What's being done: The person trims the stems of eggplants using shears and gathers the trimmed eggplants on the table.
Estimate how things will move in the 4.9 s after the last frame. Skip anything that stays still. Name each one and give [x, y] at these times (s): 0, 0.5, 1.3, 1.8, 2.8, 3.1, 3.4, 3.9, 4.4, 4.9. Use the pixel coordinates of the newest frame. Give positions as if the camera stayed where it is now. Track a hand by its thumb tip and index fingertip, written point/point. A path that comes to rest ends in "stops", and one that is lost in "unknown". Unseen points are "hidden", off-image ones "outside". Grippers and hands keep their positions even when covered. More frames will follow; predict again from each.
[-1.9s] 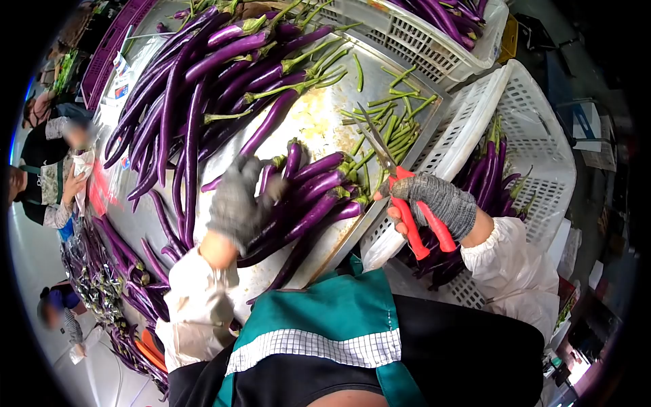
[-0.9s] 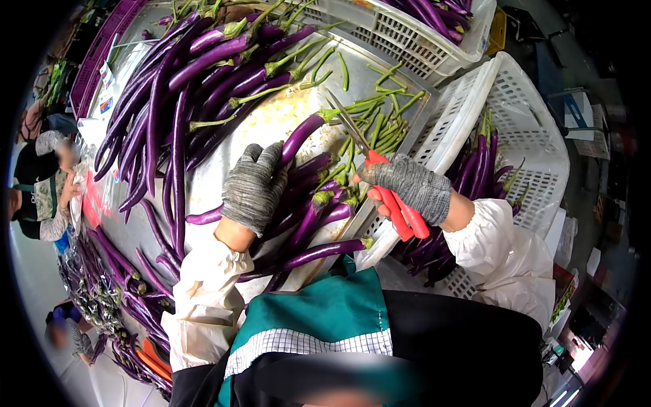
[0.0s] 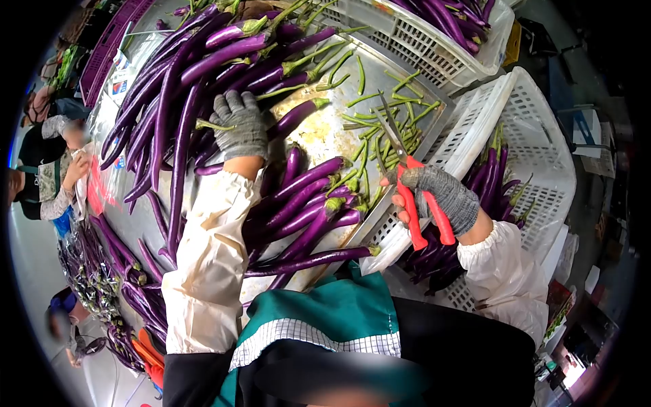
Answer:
red-handled shears: [407, 165] [383, 212] [367, 196] [390, 185] [393, 223] [398, 214] [388, 201] [384, 194] [375, 195] [393, 182]
long purple eggplant: [232, 124] [240, 148] [276, 180] [270, 182] hidden hidden hidden hidden hidden hidden
handful of purple eggplants: hidden hidden hidden [262, 98] [270, 138] [286, 157] [285, 173] [276, 175] [279, 188] [284, 188]
left hand: [255, 111]/[243, 93] [271, 135]/[262, 117] [323, 156]/[311, 146] [277, 99]/[269, 67] [285, 137]/[282, 103] [300, 158]/[286, 128] [292, 175]/[282, 143] [286, 181]/[274, 145] [304, 187]/[298, 151] [306, 205]/[286, 158]
right hand: [401, 173]/[387, 183] [375, 234]/[380, 245] [357, 212]/[363, 226] [383, 195]/[372, 206] [381, 252]/[383, 247] [388, 234]/[388, 237] [374, 218]/[386, 229] [373, 211]/[384, 223] [362, 216]/[383, 228] [384, 199]/[377, 209]

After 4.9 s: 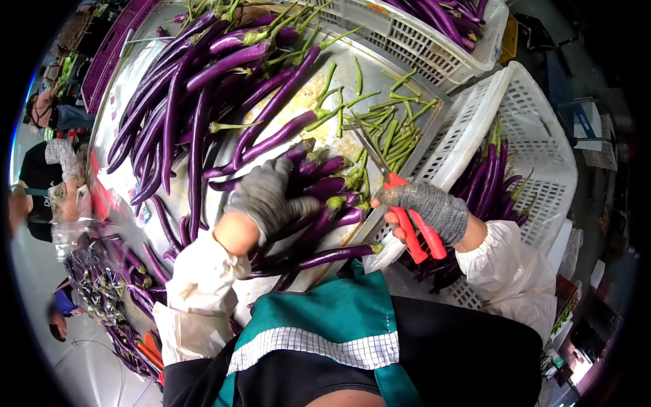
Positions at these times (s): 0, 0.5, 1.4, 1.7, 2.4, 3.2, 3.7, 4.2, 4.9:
red-handled shears: [392, 179] [402, 178] [377, 163] [380, 157] [390, 169] [362, 148] [362, 148] [368, 128] [328, 149]
handful of purple eggplants: [285, 188] [300, 184] hidden hidden hidden hidden hidden hidden hidden
slender purple eggplant: [273, 104] [281, 105] [273, 176] [261, 193] [287, 182] hidden hidden hidden hidden
long purple eggplant: hidden hidden [262, 92] [262, 92] [267, 113] [267, 141] [264, 159] [265, 147] hidden
large bunch of trimmed eggplants: [310, 224] [310, 224] [310, 224] [310, 224] [310, 224] [310, 224] [310, 224] [310, 224] [251, 264]
left hand: [307, 204]/[287, 159] [287, 108]/[281, 97] [274, 184]/[274, 157] [270, 201]/[268, 173] [291, 110]/[276, 101] [283, 142]/[281, 125] [283, 152]/[276, 140] [276, 159]/[243, 134] [285, 183]/[259, 172]
right hand: [384, 196]/[378, 206] [397, 190]/[387, 201] [364, 178]/[380, 196] [369, 172]/[372, 186] [380, 184]/[380, 196] [350, 165]/[373, 171] [359, 168]/[372, 164] [363, 146]/[380, 144] [319, 249]/[316, 250]

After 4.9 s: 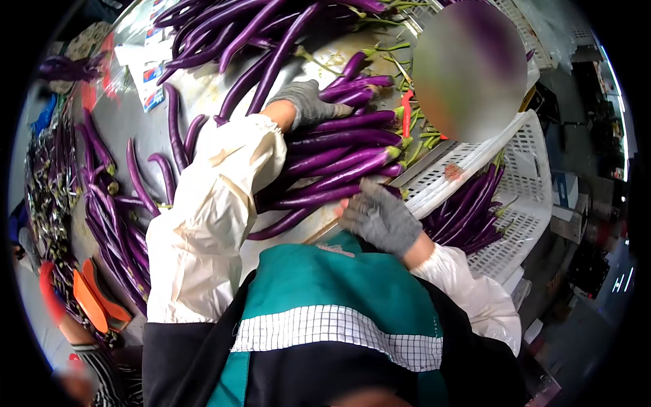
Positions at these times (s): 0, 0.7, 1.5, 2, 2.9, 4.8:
red-handled shears: [408, 102] [408, 102] [408, 102] [408, 102] [416, 86] [401, 144]
large bunch of trimmed eggplants: [331, 158] [357, 152] [144, 288] [135, 288] hidden hidden
left hand: [349, 113]/[312, 99] [295, 163]/[280, 131] [134, 273]/[134, 272] [119, 315]/[118, 301] [321, 15]/outside [306, 123]/[306, 97]
right hand: [367, 182]/[350, 188] [359, 177]/[343, 162] [106, 252]/[93, 234] [143, 296]/[121, 286] [413, 125]/[424, 85] [402, 177]/[409, 142]

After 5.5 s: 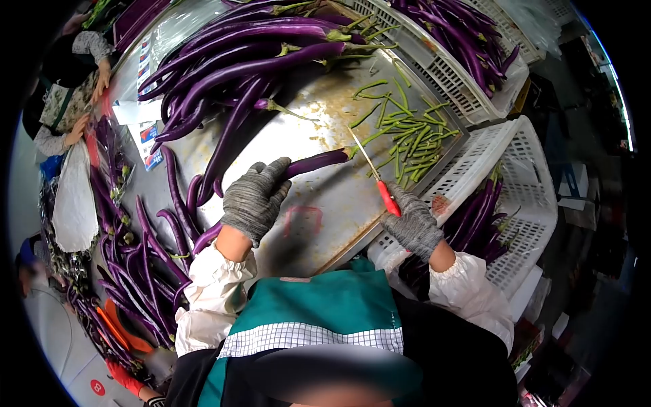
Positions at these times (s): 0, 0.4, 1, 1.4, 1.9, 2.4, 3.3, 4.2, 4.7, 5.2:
red-handled shears: [380, 184] [396, 179] [384, 188] [391, 217] [406, 225] [396, 238] [391, 204] [374, 201] [366, 202] [368, 201]
curved purple eggplant: [273, 178] [254, 158] hidden hidden hidden hidden hidden hidden hidden hidden
small bunch of eggplants: hidden hidden [236, 112] [274, 156] [301, 186] [291, 198] [291, 198] [289, 190] stops
long arched eggplant: hidden hidden [257, 65] [300, 114] [317, 142] [320, 144] [298, 175] [277, 171] stops
left hand: [284, 185]/[284, 161] [257, 159]/[258, 139] [243, 109]/[233, 88] [267, 157]/[269, 127] [295, 203]/[294, 174] [320, 140]/[337, 131] [256, 183]/[279, 160] [274, 203]/[262, 190] [274, 202]/[267, 180] [273, 201]/[269, 180]
right hand: [384, 216]/[387, 184] [394, 209]/[386, 185] [385, 219]/[375, 197] [399, 245]/[381, 227] [413, 253]/[395, 240] [399, 270]/[384, 248] [389, 234]/[384, 211] [376, 218]/[373, 224] [364, 223]/[370, 230] [364, 220]/[371, 225]

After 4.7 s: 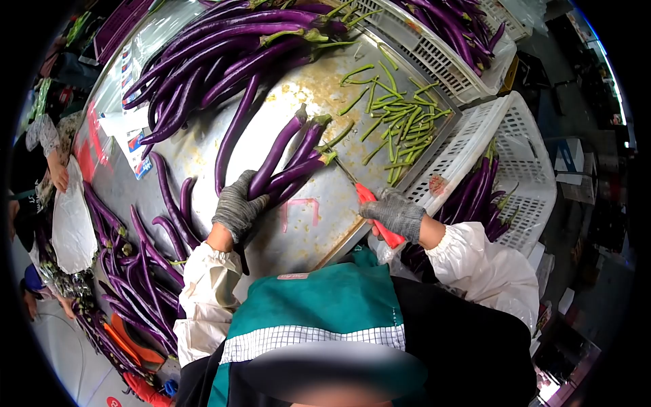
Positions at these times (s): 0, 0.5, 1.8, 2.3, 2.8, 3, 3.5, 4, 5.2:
red-handled shears: [361, 189] [363, 187] [395, 159] [389, 165] [386, 171] [382, 169] [382, 174] [378, 174] [391, 166]
small bunch of eggplants: [280, 181] [278, 180] [315, 233] stops
long arched eggplant: [267, 166] [268, 166] [294, 201] stops
pair of purple eggplants: hidden hidden [244, 68] [273, 150] [274, 164] [276, 167] [270, 170] [279, 179] [272, 200]
left hand: [267, 198]/[258, 176] [267, 197]/[261, 176] [267, 73]/[253, 54] [272, 163]/[260, 152] [269, 182]/[260, 167] [266, 189]/[261, 172] [249, 191]/[254, 173] [260, 198]/[265, 179] [241, 59]/[237, 34]
right hand: [361, 211]/[368, 217] [361, 207]/[369, 212] [390, 175]/[376, 172] [393, 178]/[370, 182] [383, 189]/[388, 195] [381, 190]/[388, 194] [384, 196]/[382, 185] [376, 197]/[376, 182] [392, 187]/[378, 184]

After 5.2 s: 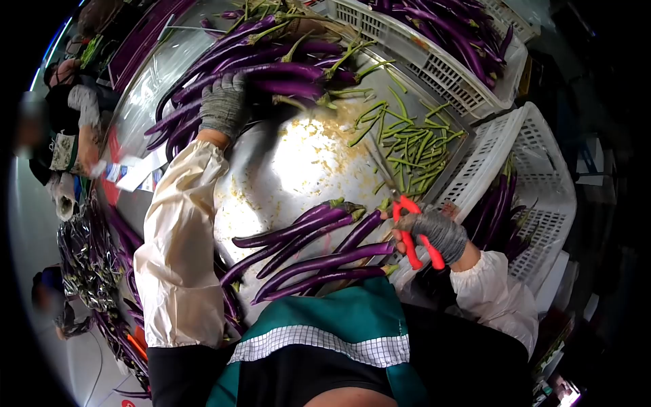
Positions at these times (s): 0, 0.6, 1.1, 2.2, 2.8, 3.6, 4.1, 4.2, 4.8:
red-handled shears: [399, 200] [370, 211] [350, 196] [403, 197] [442, 190] [397, 173] [384, 157] [384, 156] [397, 158]
thick long eggplant: [249, 90] [288, 131] [292, 146] [276, 160] [298, 226] [329, 231] stops
curved purple eggplant: hidden hidden hidden hidden hidden [270, 101] [276, 133] [277, 135] [270, 135]
left hand: [248, 96]/[241, 72] [285, 148]/[271, 123] [290, 159]/[280, 144] [277, 169]/[264, 148] [292, 238]/[282, 220] [292, 99]/[293, 81] [296, 134]/[297, 115] [298, 137]/[298, 118] [293, 127]/[288, 107]
right hand: [398, 223]/[386, 218] [360, 232]/[360, 231] [336, 210]/[339, 221] [399, 207]/[381, 215] [441, 201]/[417, 199] [386, 188]/[395, 188] [371, 170]/[384, 169] [372, 170]/[385, 168] [389, 170]/[384, 179]

